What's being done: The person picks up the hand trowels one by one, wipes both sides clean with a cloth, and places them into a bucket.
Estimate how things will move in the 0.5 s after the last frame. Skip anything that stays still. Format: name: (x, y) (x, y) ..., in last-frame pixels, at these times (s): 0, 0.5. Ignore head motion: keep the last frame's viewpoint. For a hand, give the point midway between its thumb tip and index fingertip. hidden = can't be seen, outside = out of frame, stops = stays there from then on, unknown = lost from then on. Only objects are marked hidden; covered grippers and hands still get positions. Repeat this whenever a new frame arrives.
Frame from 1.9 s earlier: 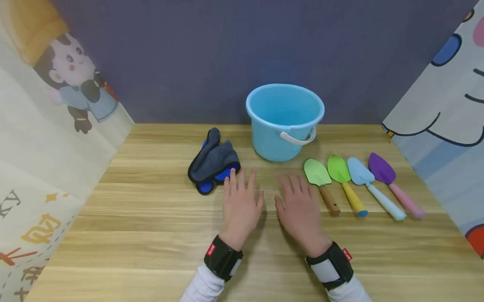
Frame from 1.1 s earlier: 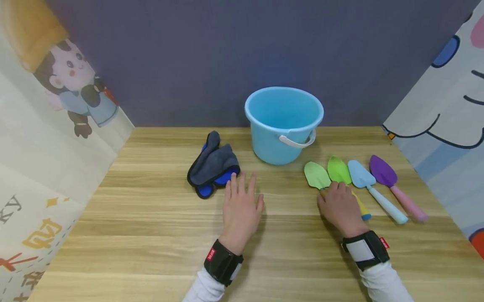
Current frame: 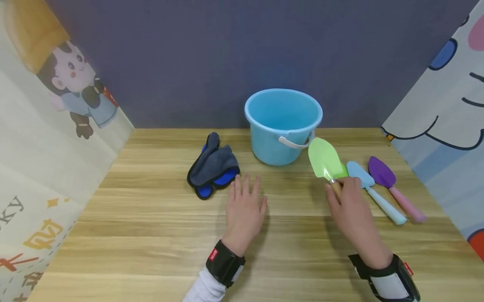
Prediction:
pale green trowel with wooden handle: (330, 174) (319, 158)
left hand: (264, 188) (240, 161)
right hand: (337, 185) (326, 170)

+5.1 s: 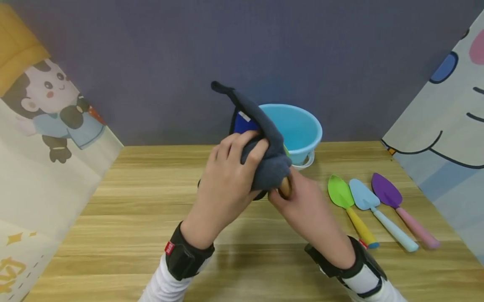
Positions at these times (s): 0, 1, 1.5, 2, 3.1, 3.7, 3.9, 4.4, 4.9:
gray and blue cloth: (256, 147) (241, 148) (243, 144) (238, 144) (216, 137) (207, 135) (213, 137) (233, 148) (261, 158)
pale green trowel with wooden handle: (280, 172) (268, 173) (269, 170) (268, 170) (265, 165) (269, 157) (269, 159) (271, 160) (264, 167)
left hand: (269, 158) (252, 157) (254, 151) (250, 147) (218, 129) (204, 126) (211, 131) (238, 146) (270, 160)
right hand: (278, 188) (269, 192) (270, 190) (269, 190) (271, 186) (280, 173) (279, 173) (277, 173) (272, 188)

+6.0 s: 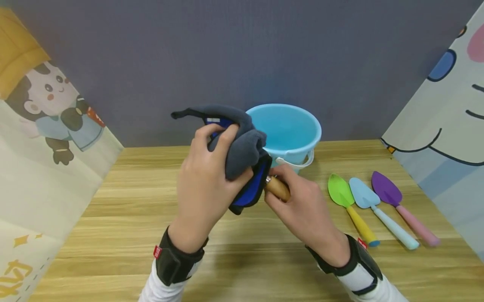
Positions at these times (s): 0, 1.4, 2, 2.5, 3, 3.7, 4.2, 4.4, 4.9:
gray and blue cloth: (239, 151) (201, 140) (197, 138) (202, 139) (238, 151) (261, 157) (251, 153) (247, 152) (230, 147)
pale green trowel with wooden handle: (266, 177) (259, 168) (265, 160) (271, 151) (276, 152) (271, 159) (275, 176) (274, 175) (262, 169)
left hand: (248, 147) (203, 127) (197, 125) (203, 128) (245, 147) (272, 156) (263, 151) (257, 148) (236, 139)
right hand: (272, 185) (274, 183) (281, 173) (282, 166) (282, 166) (274, 181) (269, 180) stops

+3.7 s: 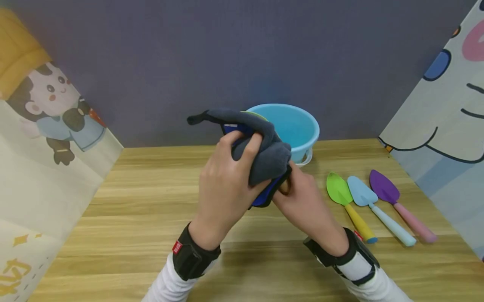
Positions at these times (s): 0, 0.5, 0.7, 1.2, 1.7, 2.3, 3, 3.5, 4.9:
gray and blue cloth: (260, 154) (250, 151) (246, 150) (229, 145) (219, 142) (215, 143) (221, 146) (223, 146) (228, 148)
pale green trowel with wooden handle: (270, 156) (273, 173) (272, 171) (261, 166) (258, 161) (266, 125) (275, 136) hidden (280, 148)
left hand: (271, 153) (262, 149) (256, 146) (235, 137) (222, 132) (218, 134) (225, 137) (227, 138) (233, 140)
right hand: (273, 179) (268, 178) (268, 178) (269, 181) (273, 178) (284, 135) (277, 138) (277, 137) (355, 210)

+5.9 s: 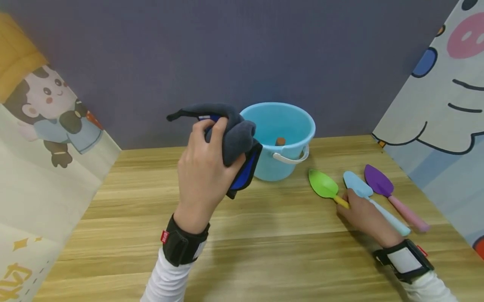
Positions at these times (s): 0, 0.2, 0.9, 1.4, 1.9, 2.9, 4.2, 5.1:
gray and blue cloth: (233, 143) (232, 143) (232, 144) (232, 144) (245, 154) (253, 157) (234, 149) (213, 140)
green trowel with yellow handle: (335, 196) (335, 194) (340, 159) (309, 147) (275, 147) (265, 162) (262, 171) (251, 160)
left hand: (237, 136) (235, 136) (235, 136) (237, 138) (251, 150) (260, 154) (240, 141) (215, 129)
right hand: (345, 205) (344, 201) (352, 172) (319, 160) (284, 162) (269, 170) (262, 177) (261, 177)

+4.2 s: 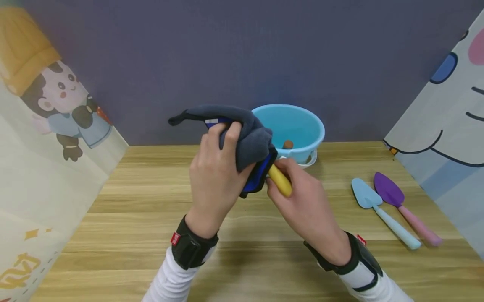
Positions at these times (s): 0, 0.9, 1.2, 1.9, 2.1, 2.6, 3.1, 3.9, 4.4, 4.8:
gray and blue cloth: (246, 146) (225, 137) (223, 136) (207, 133) (207, 133) (215, 138) (230, 146) (246, 151) (239, 149) (233, 147)
green trowel with yellow handle: (271, 169) (261, 158) (262, 157) (269, 155) (271, 153) (278, 149) (275, 147) (274, 174) (270, 173) (263, 170)
left hand: (252, 138) (228, 126) (224, 125) (205, 120) (205, 121) (211, 126) (231, 134) (250, 141) (241, 137) (233, 133)
right hand: (272, 175) (271, 175) (272, 174) (278, 169) (282, 167) (287, 163) (285, 160) (270, 174) (272, 179) (268, 178)

